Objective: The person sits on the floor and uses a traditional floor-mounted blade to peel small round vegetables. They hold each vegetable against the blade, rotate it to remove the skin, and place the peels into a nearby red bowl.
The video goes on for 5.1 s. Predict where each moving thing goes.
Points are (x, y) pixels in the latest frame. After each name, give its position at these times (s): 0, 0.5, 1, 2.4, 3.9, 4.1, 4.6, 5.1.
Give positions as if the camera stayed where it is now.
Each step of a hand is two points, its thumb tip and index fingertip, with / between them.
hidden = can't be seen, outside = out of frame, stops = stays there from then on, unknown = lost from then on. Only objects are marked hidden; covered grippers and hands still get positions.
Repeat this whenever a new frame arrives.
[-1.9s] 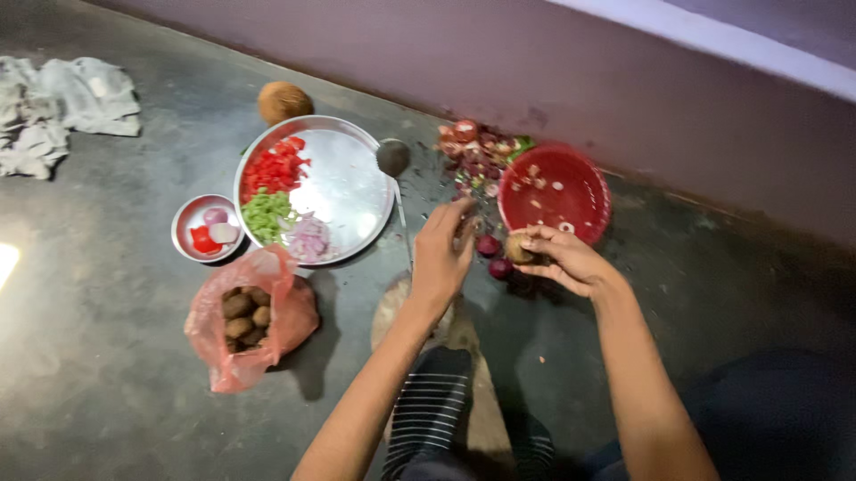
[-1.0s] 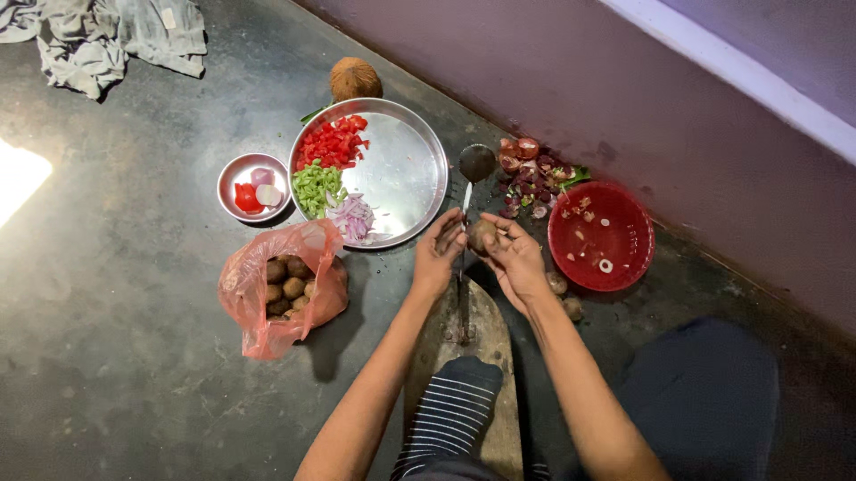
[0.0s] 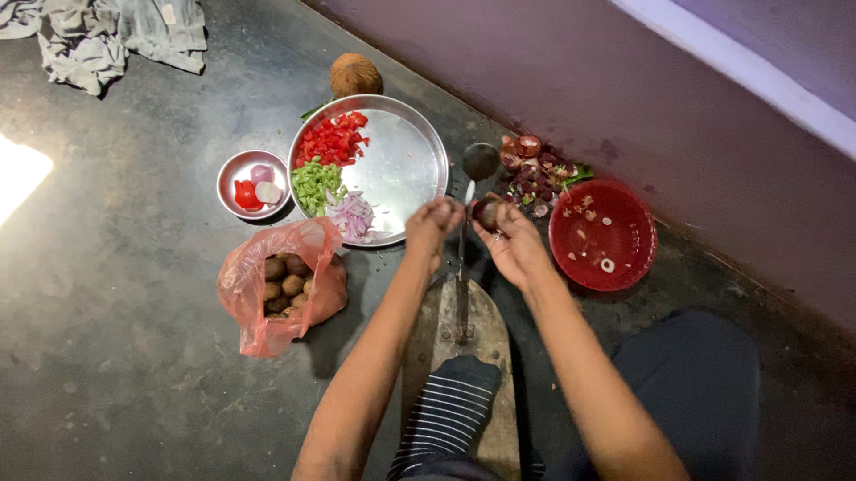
small round beetroot: (488, 214) (496, 221) (522, 250) (462, 218) (471, 206) (485, 221) (501, 243) (491, 237)
left hand: (446, 206)/(448, 201) (452, 189)/(445, 178) (493, 209)/(494, 186) (383, 228)/(384, 211) (388, 232)/(382, 206) (398, 222)/(398, 213) (409, 231)/(431, 227) (389, 244)/(436, 224)
right hand: (503, 204)/(489, 199) (514, 210)/(494, 201) (535, 242)/(528, 239) (477, 202)/(458, 205) (477, 202)/(461, 182) (502, 213)/(483, 196) (514, 243)/(509, 224) (501, 238)/(492, 218)

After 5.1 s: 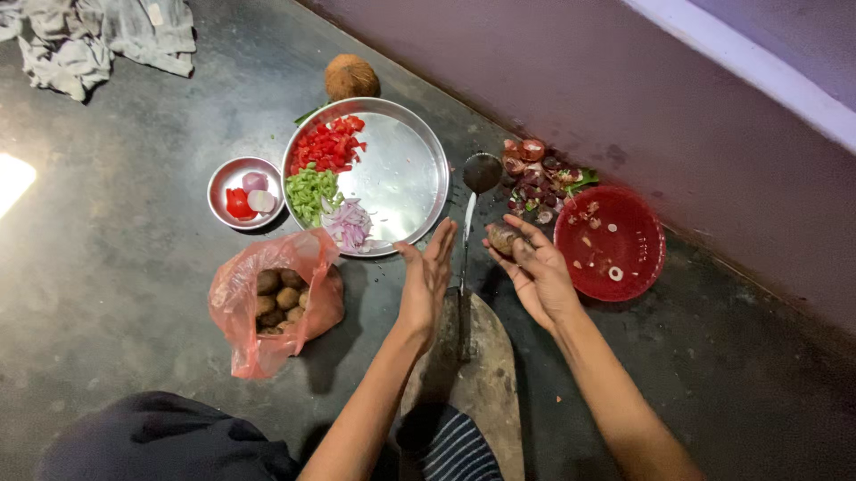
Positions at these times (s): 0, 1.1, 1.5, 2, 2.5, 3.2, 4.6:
small round beetroot: (504, 239) (491, 235) (490, 233) (490, 244) (491, 221) (492, 231) (491, 235)
left hand: (399, 248)/(445, 224) (429, 245)/(470, 229) (425, 241)/(468, 228) (437, 246)/(470, 227) (438, 243)/(467, 227) (444, 244)/(470, 225) (442, 240)/(470, 218)
right hand: (516, 241)/(506, 218) (487, 246)/(491, 218) (484, 244)/(495, 216) (480, 253)/(494, 232) (484, 227)/(498, 211) (503, 233)/(504, 218) (499, 246)/(508, 215)

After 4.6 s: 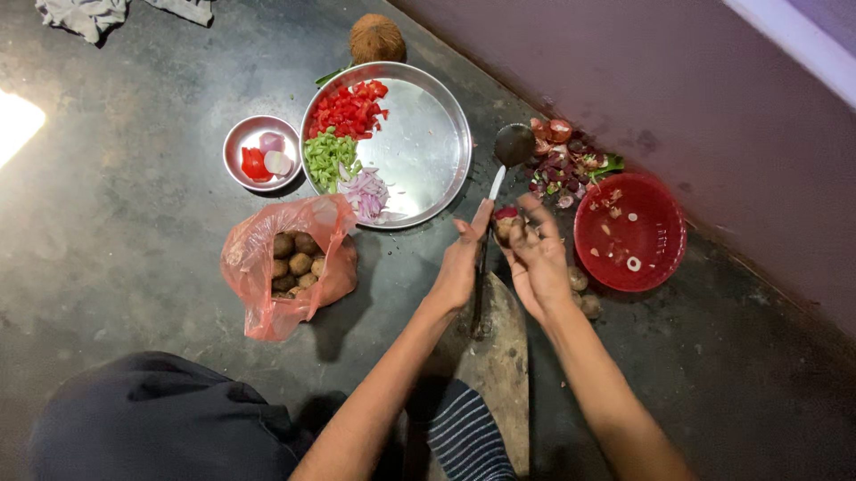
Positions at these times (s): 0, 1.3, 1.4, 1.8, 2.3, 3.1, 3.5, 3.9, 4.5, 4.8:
small round beetroot: (507, 223) (507, 216) (507, 210) (504, 219) (507, 217) (504, 203) (508, 209) (505, 219) (507, 206) (508, 203)
right hand: (515, 234)/(525, 204) (504, 218)/(515, 207) (505, 205)/(511, 199) (510, 224)/(515, 203) (500, 222)/(511, 204) (498, 203)/(509, 189) (515, 208)/(509, 192) (505, 230)/(506, 199) (498, 214)/(509, 187) (499, 212)/(514, 188)

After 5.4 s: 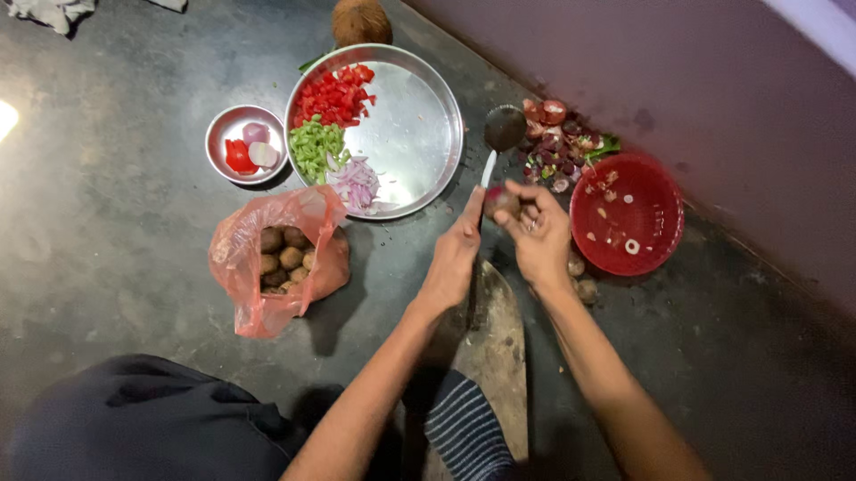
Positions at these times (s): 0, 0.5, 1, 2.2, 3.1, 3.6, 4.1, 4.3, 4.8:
small round beetroot: (502, 203) (505, 199) (504, 191) (625, 159) (510, 213) (501, 211) (501, 217) (500, 214) (498, 207)
left hand: (472, 226)/(478, 188) (477, 227)/(478, 192) (467, 222)/(475, 191) (583, 156)/(589, 134) (471, 274)/(458, 212) (480, 272)/(467, 206) (481, 266)/(475, 205) stops
right hand: (497, 216)/(510, 189) (499, 209)/(514, 183) (503, 194)/(508, 179) (624, 156)/(635, 139) (522, 217)/(513, 190) (505, 220)/(509, 191) (497, 226)/(510, 200) stops

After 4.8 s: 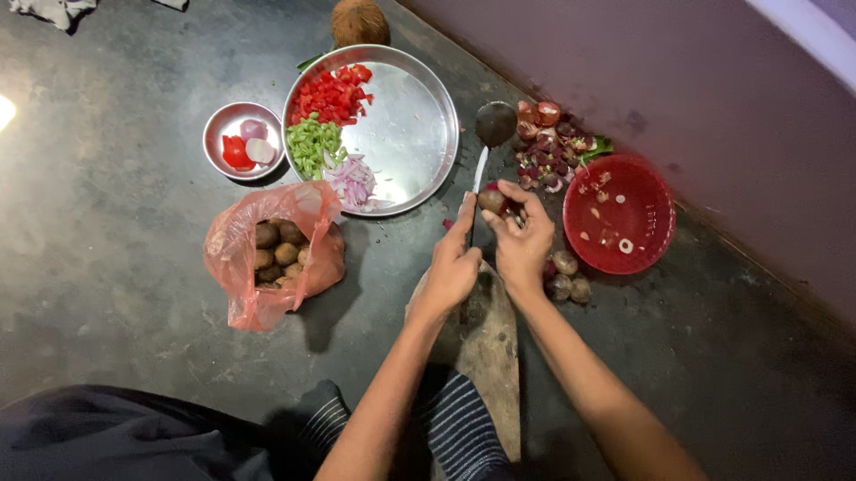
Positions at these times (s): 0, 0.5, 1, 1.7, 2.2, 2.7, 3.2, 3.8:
left hand: (473, 253)/(470, 194) (477, 254)/(473, 195) (477, 252)/(473, 193) (475, 245)/(475, 183) (478, 244)/(473, 183) (471, 239)/(471, 183) (475, 241)/(474, 186) (471, 229)/(468, 171)
right hand: (485, 218)/(502, 191) (492, 216)/(510, 190) (488, 210)/(507, 184) (495, 205)/(509, 190) (495, 199)/(510, 185) (502, 199)/(516, 181) (488, 195)/(505, 178) (497, 190)/(502, 174)

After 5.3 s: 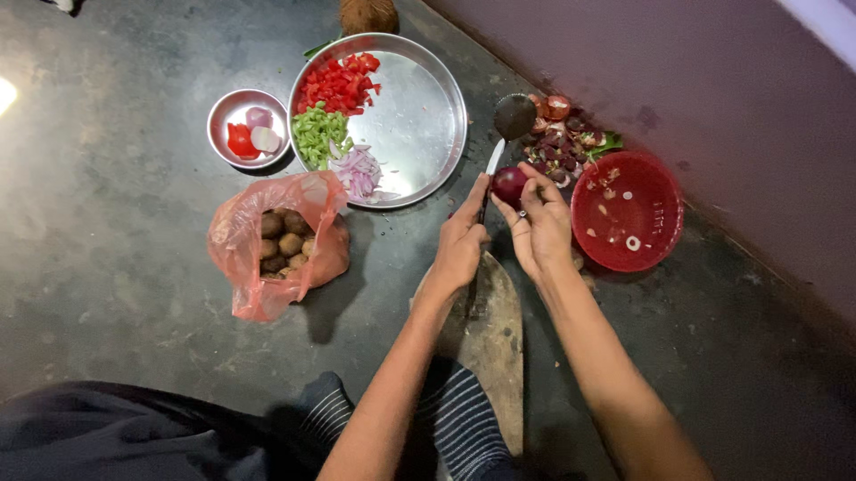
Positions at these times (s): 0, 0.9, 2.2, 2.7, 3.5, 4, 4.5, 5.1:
right hand: (531, 182)/(522, 168) (499, 204)/(514, 190) (502, 192)/(519, 171) (506, 187)/(528, 161) (502, 195)/(515, 176) (518, 194)/(524, 179) (500, 190)/(519, 177) (516, 182)/(504, 165)

